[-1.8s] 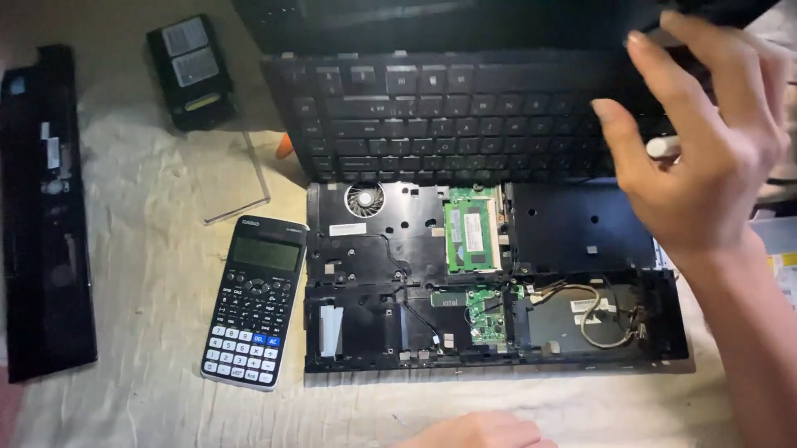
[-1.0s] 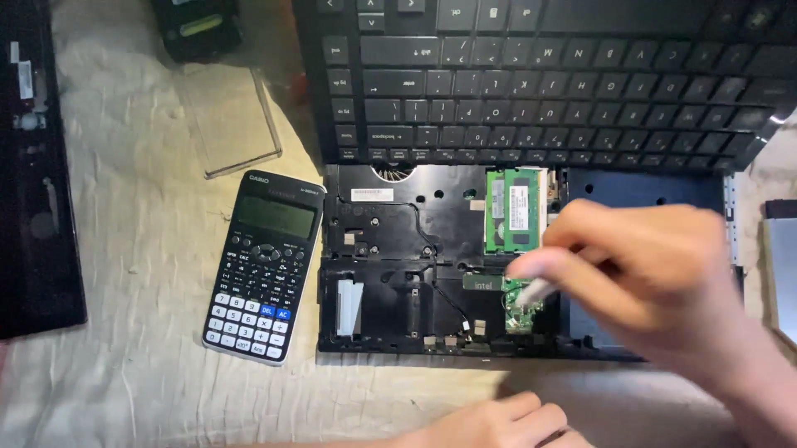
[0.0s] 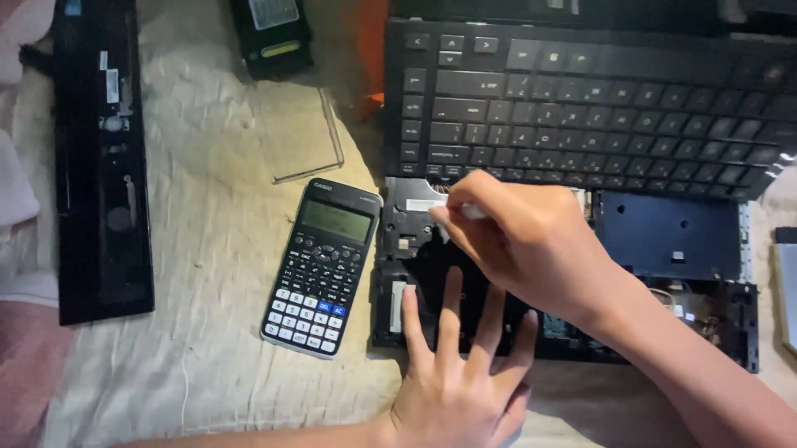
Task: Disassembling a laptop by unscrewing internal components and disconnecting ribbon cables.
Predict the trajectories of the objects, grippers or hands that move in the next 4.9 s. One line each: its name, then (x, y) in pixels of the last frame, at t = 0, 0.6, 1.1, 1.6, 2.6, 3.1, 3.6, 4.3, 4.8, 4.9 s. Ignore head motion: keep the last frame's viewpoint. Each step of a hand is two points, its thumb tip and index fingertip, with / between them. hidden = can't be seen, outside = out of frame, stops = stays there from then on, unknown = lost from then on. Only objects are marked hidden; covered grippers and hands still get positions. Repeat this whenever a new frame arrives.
left hand: (530, 387)/(536, 317) (528, 365)/(534, 315) (527, 376)/(532, 316) (526, 388)/(536, 317) (527, 381)/(533, 316) (529, 382)/(534, 317) (521, 389)/(533, 330) (519, 329)/(528, 314) (518, 329)/(523, 314) (509, 325)/(495, 302)
right hand: (439, 221)/(459, 218) (441, 219)/(459, 218) (410, 243)/(461, 239) (425, 212)/(464, 225) (427, 215)/(471, 231) (421, 216)/(468, 231) (420, 212)/(465, 240) (446, 220)/(424, 215) (430, 233)/(400, 219) (430, 234)/(394, 212)

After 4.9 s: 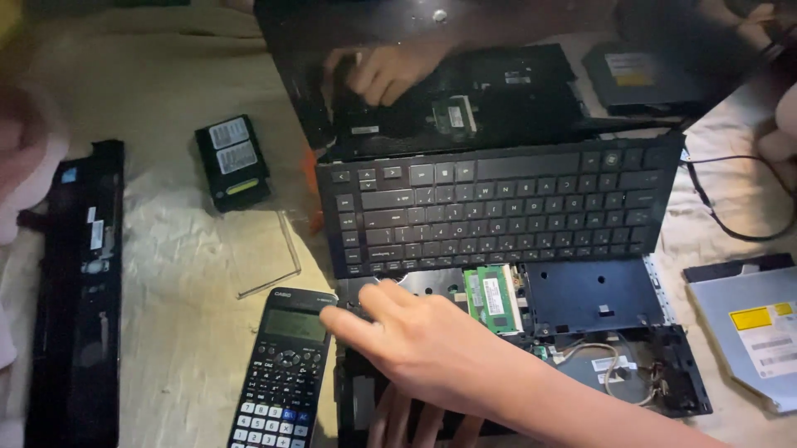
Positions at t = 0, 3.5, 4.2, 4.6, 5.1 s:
right hand: (371, 333)/(336, 319) (397, 308)/(378, 306) (389, 307)/(343, 275) (367, 313)/(315, 296) (377, 302)/(386, 295)

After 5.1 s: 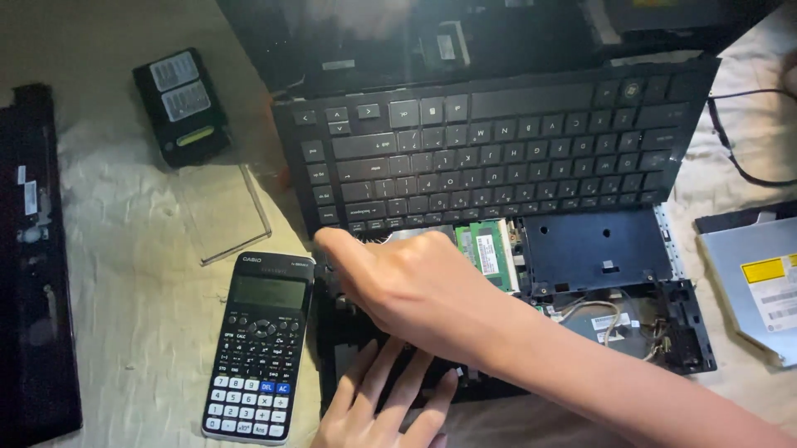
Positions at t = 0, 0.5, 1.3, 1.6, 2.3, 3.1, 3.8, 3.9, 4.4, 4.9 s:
left hand: (444, 423)/(452, 376) (437, 421)/(451, 380) (419, 416)/(435, 387) (408, 402)/(426, 368) (412, 402)/(430, 358) (414, 408)/(426, 358) (411, 405)/(426, 362) (408, 404)/(415, 379) (412, 405)/(419, 369) (410, 401)/(425, 359)
right hand: (344, 270)/(353, 261) (327, 311)/(339, 295) (319, 318)/(344, 302) (369, 305)/(318, 284) (355, 313)/(326, 293) (334, 297)/(354, 283) (338, 377)/(258, 302) (313, 407)/(249, 343) (381, 269)/(330, 260) (368, 236)/(386, 242)

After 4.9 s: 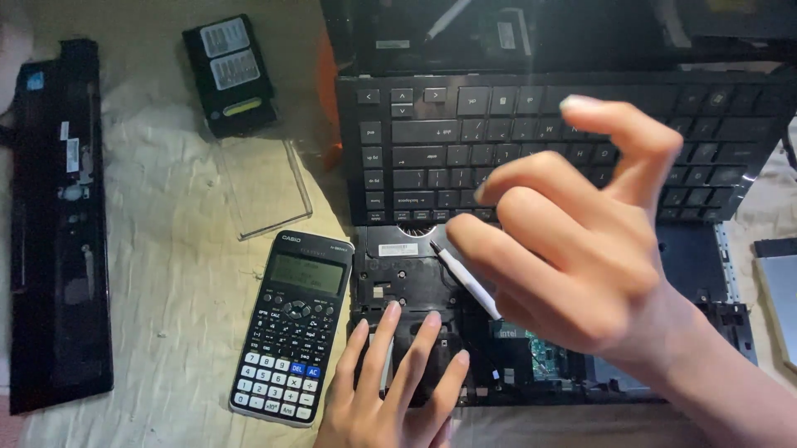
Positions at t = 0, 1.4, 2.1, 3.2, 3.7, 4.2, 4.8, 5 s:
small white screwdriver: (468, 281) (417, 270) (409, 268) (406, 270) hidden hidden hidden hidden
right hand: (455, 219)/(465, 228) (435, 279)/(439, 270) (432, 280)/(436, 284) (428, 277)/(444, 290) (401, 262)/(394, 267) (398, 278)/(389, 273) (376, 278)/(404, 276) (403, 270)/(368, 247)

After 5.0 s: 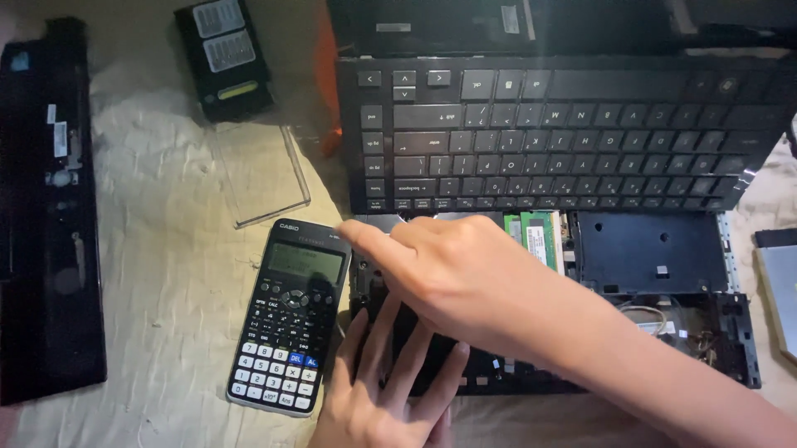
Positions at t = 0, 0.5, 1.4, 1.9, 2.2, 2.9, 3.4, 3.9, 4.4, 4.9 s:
right hand: (404, 261)/(368, 238) (382, 268)/(412, 268) (386, 268)/(406, 265) (392, 275)/(410, 267) (392, 282)/(401, 267) (409, 271)/(407, 266) (395, 271)/(410, 269) (398, 285)/(432, 296) (390, 295)/(428, 305) (405, 304)/(378, 286)

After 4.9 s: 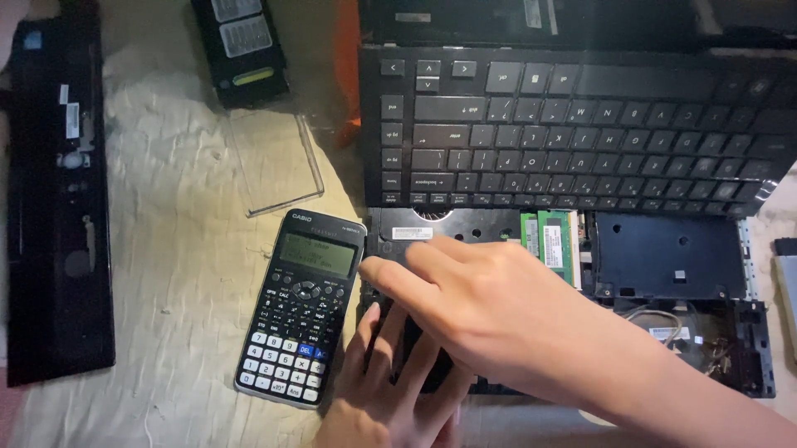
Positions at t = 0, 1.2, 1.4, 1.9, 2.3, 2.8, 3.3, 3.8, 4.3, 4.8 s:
left hand: (441, 385)/(480, 345) (447, 395)/(478, 346) (439, 392)/(468, 359) (442, 392)/(470, 352) (440, 392)/(472, 352) (438, 396)/(468, 350) (435, 401)/(470, 355) (439, 398)/(470, 355) (442, 397)/(475, 351) (438, 397)/(470, 347)
right hand: (422, 298)/(396, 279) (430, 308)/(380, 313) (410, 335)/(381, 309) (449, 344)/(385, 296) (416, 303)/(401, 295) (380, 299)/(417, 289) (396, 297)/(426, 310) (414, 318)/(394, 284) (406, 309)/(433, 305) (392, 304)/(439, 305)

